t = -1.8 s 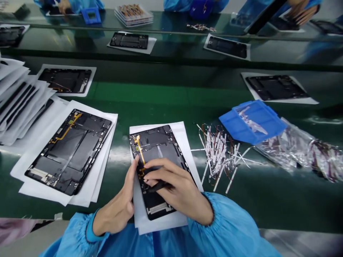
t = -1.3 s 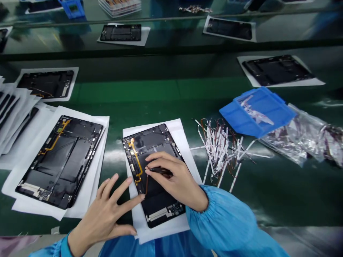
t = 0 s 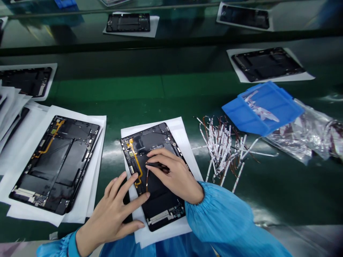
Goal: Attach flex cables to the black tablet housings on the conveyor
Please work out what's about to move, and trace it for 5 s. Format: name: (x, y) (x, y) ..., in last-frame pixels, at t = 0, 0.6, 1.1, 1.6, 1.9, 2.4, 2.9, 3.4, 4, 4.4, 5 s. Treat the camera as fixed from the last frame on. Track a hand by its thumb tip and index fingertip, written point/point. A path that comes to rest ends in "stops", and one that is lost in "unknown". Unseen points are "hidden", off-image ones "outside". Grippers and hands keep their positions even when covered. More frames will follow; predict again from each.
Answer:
black tweezers: (158, 166) (153, 161) (152, 161) (151, 161) (152, 152) (152, 152) (151, 153) (152, 153) hidden hidden (156, 147)
left hand: (141, 219)/(147, 194) (137, 207)/(148, 194) (141, 218)/(148, 193) (143, 186)/(147, 169) (139, 180)/(144, 165) (141, 165)/(138, 142) (140, 162)/(140, 142) (141, 159)/(141, 143) (135, 155)/(138, 142) (132, 154)/(137, 142) (134, 176)/(129, 159)
right hand: (149, 164)/(147, 165) (148, 160)/(146, 160) (148, 159)/(144, 160) (148, 159)/(143, 157) (146, 154)/(145, 154) (147, 151)/(145, 151) (148, 151)/(145, 151) (148, 151)/(145, 151) (159, 177)/(144, 164) (161, 175)/(144, 163) (152, 149)/(148, 147)

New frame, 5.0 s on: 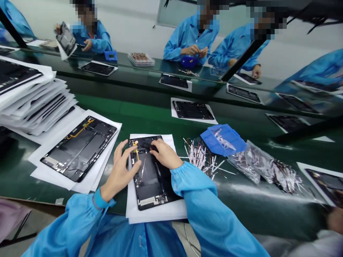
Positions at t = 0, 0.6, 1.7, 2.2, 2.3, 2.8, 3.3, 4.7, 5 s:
black tweezers: (154, 148) outside (196, 244) (211, 157) (263, 148) (240, 162) (176, 186) (178, 188) (178, 188)
long black ribbon cable: (159, 174) (162, 201) (159, 198) (157, 193) (157, 192) (154, 186) (155, 179) (153, 184) (154, 184)
left hand: (137, 161)/(137, 148) (174, 221)/(178, 222) (170, 221)/(178, 214) unknown
right hand: (151, 150)/(149, 147) outside/(174, 252) (190, 216)/(175, 212) (209, 151)/(203, 156) (243, 138)/(230, 143) (225, 154)/(218, 153) (175, 180)/(170, 173) stops

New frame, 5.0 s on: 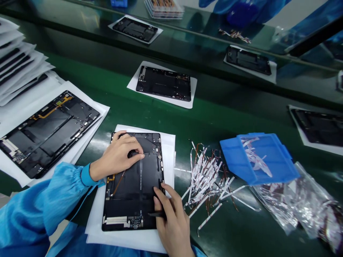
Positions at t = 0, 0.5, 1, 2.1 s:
black tweezers: (158, 214) (138, 241) (140, 192) (149, 253)
thin brown flex cable: (119, 183) (119, 183) (119, 183) (115, 189)
left hand: (143, 154)/(140, 156) (142, 154)/(144, 151) (140, 147)/(144, 148) (129, 125)/(128, 126)
right hand: (159, 199)/(154, 188) (147, 218)/(133, 202) (149, 183)/(137, 167) (161, 239)/(152, 223)

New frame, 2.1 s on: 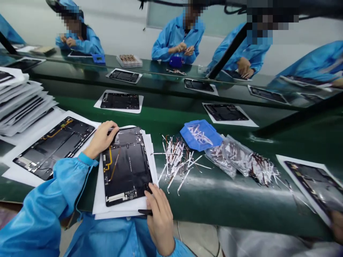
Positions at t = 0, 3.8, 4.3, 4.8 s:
black tablet housing: (126, 166) (127, 100) stops
white protective sheet: (126, 171) (126, 102) stops
black tweezers: (146, 212) (201, 229) outside outside
thin brown flex cable: (115, 166) (111, 103) stops
long black ribbon cable: (130, 164) (114, 99) stops
left hand: (118, 128)/(118, 130) (114, 198)/(108, 172) (114, 196)/(111, 172) (112, 196)/(111, 174)
right hand: (153, 201)/(145, 192) (167, 193)/(167, 178) unknown

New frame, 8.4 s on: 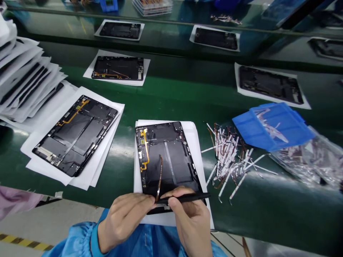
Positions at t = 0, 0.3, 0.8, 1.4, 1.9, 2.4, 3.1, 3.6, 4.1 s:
black tweezers: (183, 198) (184, 199) (171, 177) (170, 177) (171, 177) (172, 179) (149, 185) (158, 183) (178, 209)
thin brown flex cable: (160, 178) (162, 179) (155, 162) (156, 161) (156, 162) (150, 166) (140, 189) (141, 190) (146, 196)
left hand: (144, 209)/(158, 200) (145, 208)/(160, 199) (137, 182)/(139, 183) (137, 180)/(138, 183) (139, 179)/(139, 182) (138, 181)/(141, 175) (131, 205)/(139, 201) (133, 199)/(133, 195) (142, 196)/(142, 198)
right hand: (169, 195)/(172, 195) (169, 196)/(173, 196) (155, 173)/(158, 176) (155, 173)/(157, 176) (155, 175)/(158, 177) (158, 178)/(160, 178) (148, 182)/(144, 183) (151, 180)/(152, 175) (152, 200)/(153, 201)

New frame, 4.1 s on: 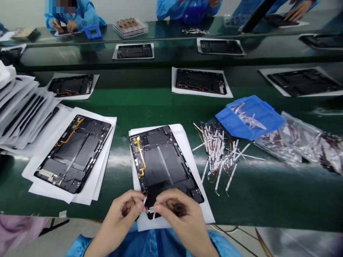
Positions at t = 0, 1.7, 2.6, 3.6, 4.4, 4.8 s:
black tweezers: (174, 208) (206, 227) (145, 190) (161, 154) (157, 153) (156, 154)
thin brown flex cable: (145, 201) (159, 198) (139, 172) (151, 172) (149, 171) (149, 170)
left hand: (142, 202)/(143, 204) (142, 200)/(156, 194) (124, 207)/(133, 160) (138, 222)/(147, 186) (142, 217)/(150, 184) (141, 206)/(150, 184)
right hand: (151, 204)/(151, 204) (197, 212)/(181, 207) (144, 183)/(137, 182) (151, 154)/(151, 154) stops

